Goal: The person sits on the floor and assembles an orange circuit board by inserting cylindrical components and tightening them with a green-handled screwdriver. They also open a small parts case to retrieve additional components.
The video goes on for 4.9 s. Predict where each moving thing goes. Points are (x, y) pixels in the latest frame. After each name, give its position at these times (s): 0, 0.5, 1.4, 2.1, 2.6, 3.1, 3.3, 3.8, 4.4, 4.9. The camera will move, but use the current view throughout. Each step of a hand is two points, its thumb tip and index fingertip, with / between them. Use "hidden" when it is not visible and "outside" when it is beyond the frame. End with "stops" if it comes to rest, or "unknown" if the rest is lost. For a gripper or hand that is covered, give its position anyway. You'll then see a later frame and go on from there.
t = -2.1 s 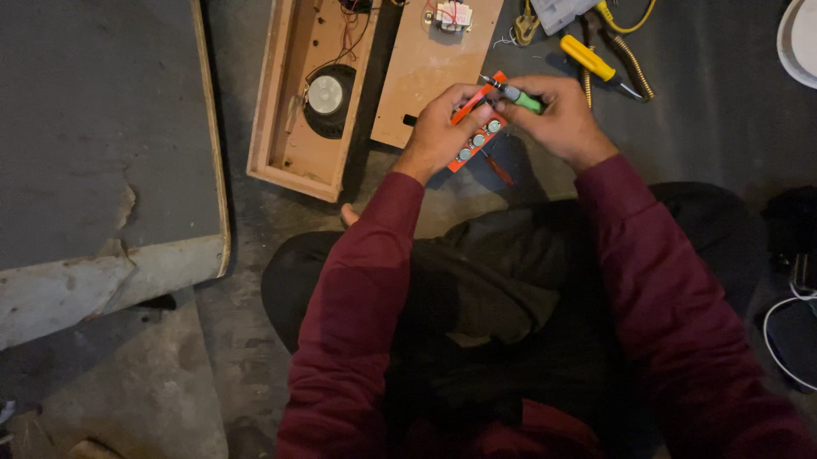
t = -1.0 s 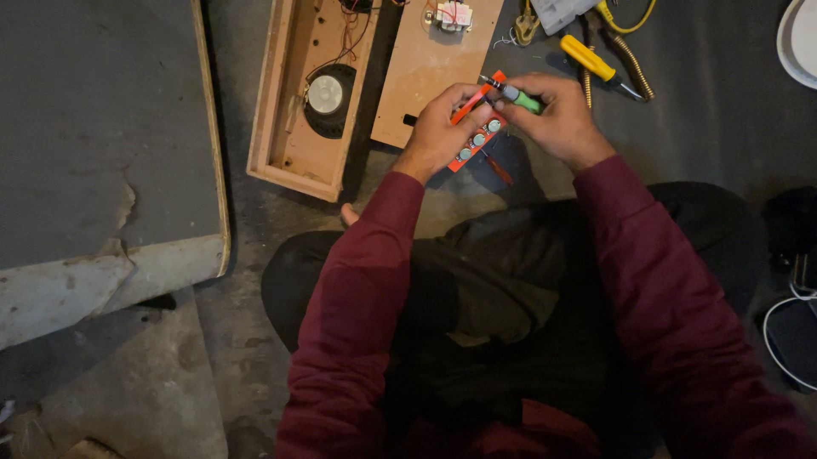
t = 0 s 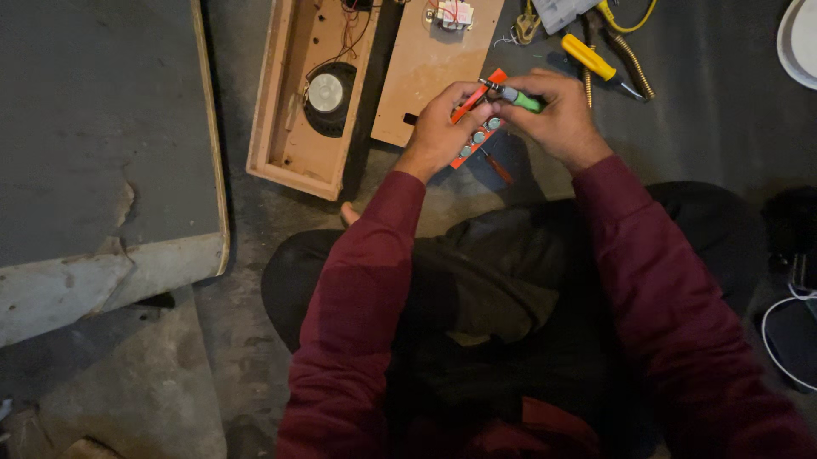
orange circuit board panel: (477, 125) (474, 129) (468, 153) stops
green-handled screwdriver: (514, 96) (506, 100) (509, 98) (503, 102) (462, 114) (461, 145) (457, 107) (434, 138) (411, 169) hidden
clear plastic bit case: (562, 10) (562, 10) (562, 10) (562, 10) outside outside (596, 4) (501, 85) (522, 109) (530, 81)
small metal screwdriver bit: (483, 80) (467, 91) (474, 79) (475, 79) hidden hidden hidden hidden hidden hidden
left hand: (486, 107)/(486, 91) (476, 123)/(468, 108) (468, 91)/(462, 70) (477, 86)/(473, 71) (464, 75)/(468, 68) (460, 79)/(481, 85) (486, 82)/(481, 71) (491, 134)/(458, 64) (494, 167)/(484, 84) (492, 143)/(488, 117)
right hand: (498, 111)/(500, 92) (498, 112)/(497, 88) (501, 107)/(504, 86) (488, 109)/(494, 92) (563, 40)/outside (608, 15)/outside (610, 27)/outside (507, 112)/(529, 78) (539, 69)/(567, 67) (590, 35)/(600, 23)

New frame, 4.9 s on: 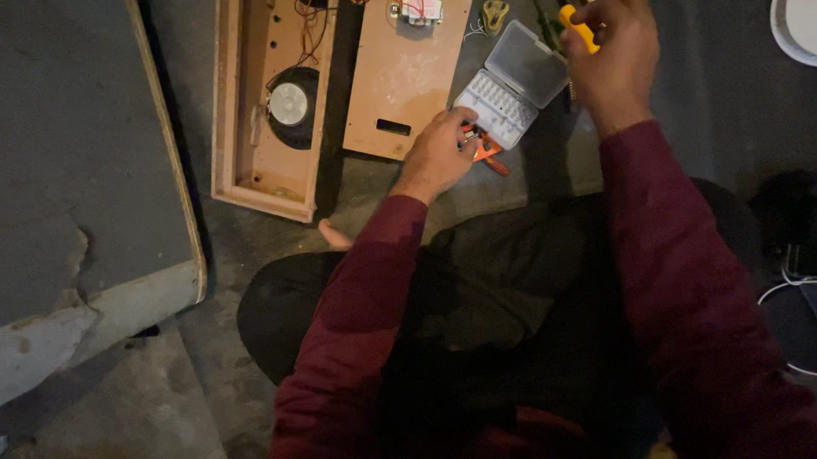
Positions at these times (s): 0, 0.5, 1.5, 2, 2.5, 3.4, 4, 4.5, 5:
clear plastic bit case: (511, 89) (511, 89) (511, 89) (511, 89) (511, 89) (507, 88) (501, 89) (519, 89) (525, 61)
small metal screwdriver bit: hidden hidden (499, 139) (509, 112) (561, 61) (506, 101) hidden hidden hidden
left hand: (474, 145)/(470, 118) (474, 160)/(482, 140) (481, 164)/(482, 131) (483, 124)/(485, 119) (476, 121)/(483, 113) (467, 157)/(491, 118) (464, 159)/(486, 120) (478, 149)/(490, 121) (469, 138)/(470, 117)
right hand: (571, 33)/(582, 21) (477, 153)/(479, 140) (482, 151)/(482, 140) (503, 120)/(499, 110) (576, 64)/(571, 65) (508, 107)/(513, 99) (535, 97)/(545, 87) (559, 72)/(571, 58) (535, 81)/(541, 78)

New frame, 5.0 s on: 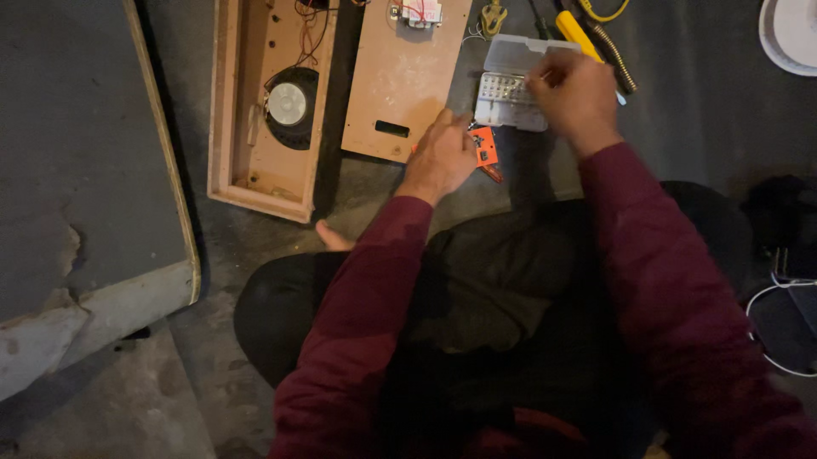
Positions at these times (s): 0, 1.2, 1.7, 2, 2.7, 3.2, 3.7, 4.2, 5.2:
orange circuit board panel: (480, 147) (480, 147) (480, 147) (480, 147) (480, 147) (480, 147) (480, 147) (464, 161) (444, 123)
green-handled screwdriver: hidden (467, 102) (463, 105) (470, 105) (466, 109) (461, 132) (466, 120) (514, 109) (513, 73)
clear plastic bit case: (517, 84) (517, 84) (517, 84) (517, 84) (511, 85) (506, 72) (515, 74) stops
small metal screwdriver bit: hidden (486, 84) (486, 91) (482, 97) (478, 71) (475, 72) (436, 81) (475, 112) (458, 86)
left hand: (467, 139)/(467, 117) (463, 106)/(471, 89) (468, 104)/(474, 92) (467, 106)/(473, 94) (465, 89)/(485, 82) (469, 95)/(479, 83) (449, 95)/(451, 89) (462, 157)/(451, 116) (455, 108)/(437, 90)
right hand: (532, 80)/(538, 76) (499, 78)/(502, 79) (501, 85)/(506, 82) (493, 90)/(495, 87) (518, 85)/(533, 58) (507, 106)/(515, 81) (484, 105)/(478, 93) (532, 101)/(526, 93) (522, 73)/(533, 50)

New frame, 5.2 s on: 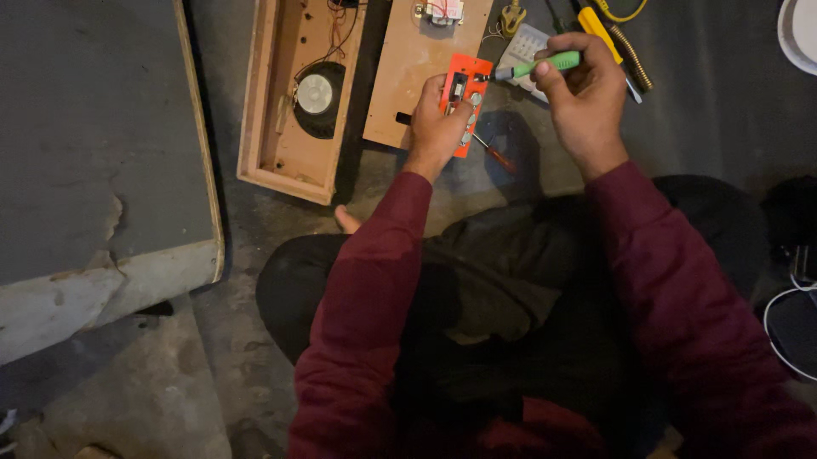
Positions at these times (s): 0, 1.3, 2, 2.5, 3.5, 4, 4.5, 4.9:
orange circuit board panel: (465, 101) (464, 98) (459, 88) (454, 76) (456, 82) (457, 88) (454, 93) (458, 96)
green-handled screwdriver: (531, 66) (529, 67) (521, 75) (515, 77) (513, 94) (511, 95) (507, 101) (501, 110)
small metal screwdriver bit: (477, 78) (476, 77) (467, 75) (464, 66) (469, 78) (465, 82) (464, 87) (465, 92)
left hand: (473, 101)/(456, 84) (472, 102)/(460, 77) (463, 103)/(447, 71) (456, 95)/(434, 60) (462, 104)/(438, 64) (465, 109)/(443, 70) (462, 114)/(441, 75) (458, 121)/(448, 82)
right hand: (540, 66)/(551, 44) (539, 66)/(551, 44) (541, 74)/(546, 57) (532, 86)/(544, 65) (511, 93)/(524, 95) (506, 99)/(523, 93) (503, 107)/(519, 100) (498, 109)/(506, 107)

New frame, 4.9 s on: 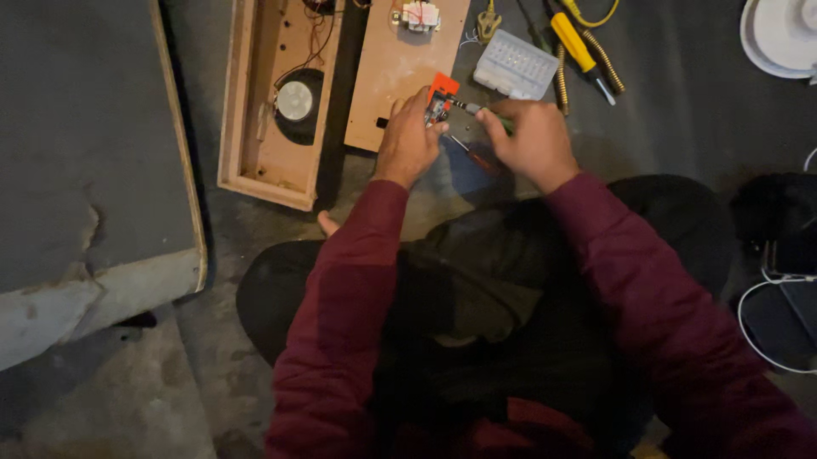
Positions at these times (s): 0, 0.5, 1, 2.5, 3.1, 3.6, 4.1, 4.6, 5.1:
orange circuit board panel: (439, 102) (442, 104) (450, 103) (466, 96) (438, 99) (439, 144) (435, 165) (429, 181) (438, 163)
green-handled screwdriver: (484, 115) (482, 117) (491, 120) (521, 78) (527, 107) (535, 96) (513, 129) (496, 144) (520, 117)
small red screwdriver: (475, 157) (475, 157) (475, 157) (475, 157) (475, 157) (475, 157) (475, 157) (476, 154) (466, 172)
small metal screwdriver bit: (448, 98) (451, 102) (457, 101) (514, 54) hidden hidden hidden hidden hidden
left hand: (443, 127)/(432, 88) (446, 132)/(438, 100) (450, 131)/(439, 86) (440, 109)/(440, 88) (421, 95)/(414, 76) (423, 103)/(424, 97) (436, 120)/(436, 120) (432, 126)/(428, 129) (451, 114)/(440, 119)
right hand: (480, 114)/(489, 112) (477, 121)/(496, 103) (494, 109)/(501, 115) (517, 87)/(518, 74) (522, 117)/(529, 105) (535, 112)/(543, 83) (509, 146)/(522, 130) (486, 157)/(509, 149) (516, 134)/(530, 126)

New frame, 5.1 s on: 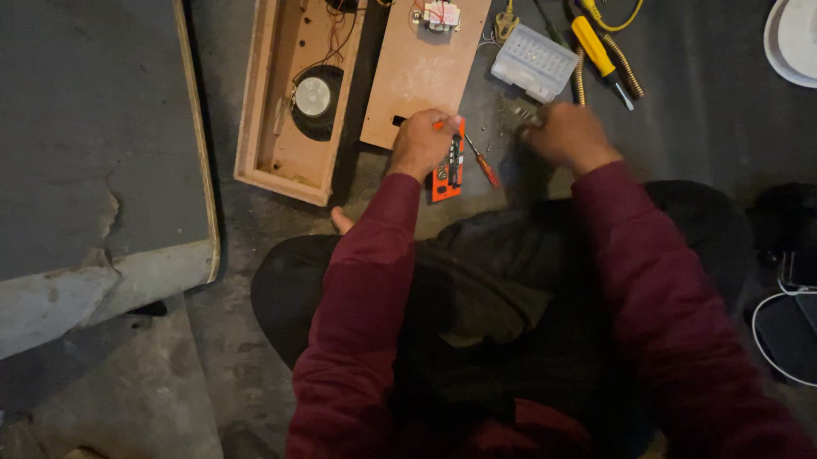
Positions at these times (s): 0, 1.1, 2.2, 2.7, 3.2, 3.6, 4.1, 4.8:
orange circuit board panel: (448, 162) (439, 144) (465, 135) stops
green-handled screwdriver: (531, 119) (478, 150) (497, 106) stops
left hand: (463, 113)/(451, 118) (423, 101)/(429, 101) (472, 114)/(458, 86) (477, 114)/(459, 85) (474, 111)/(456, 82) (470, 105)/(456, 82) stops
right hand: (526, 136)/(540, 128) (481, 159)/(482, 150) (485, 110)/(489, 100) (488, 106)/(493, 94) (487, 110)/(493, 101) stops

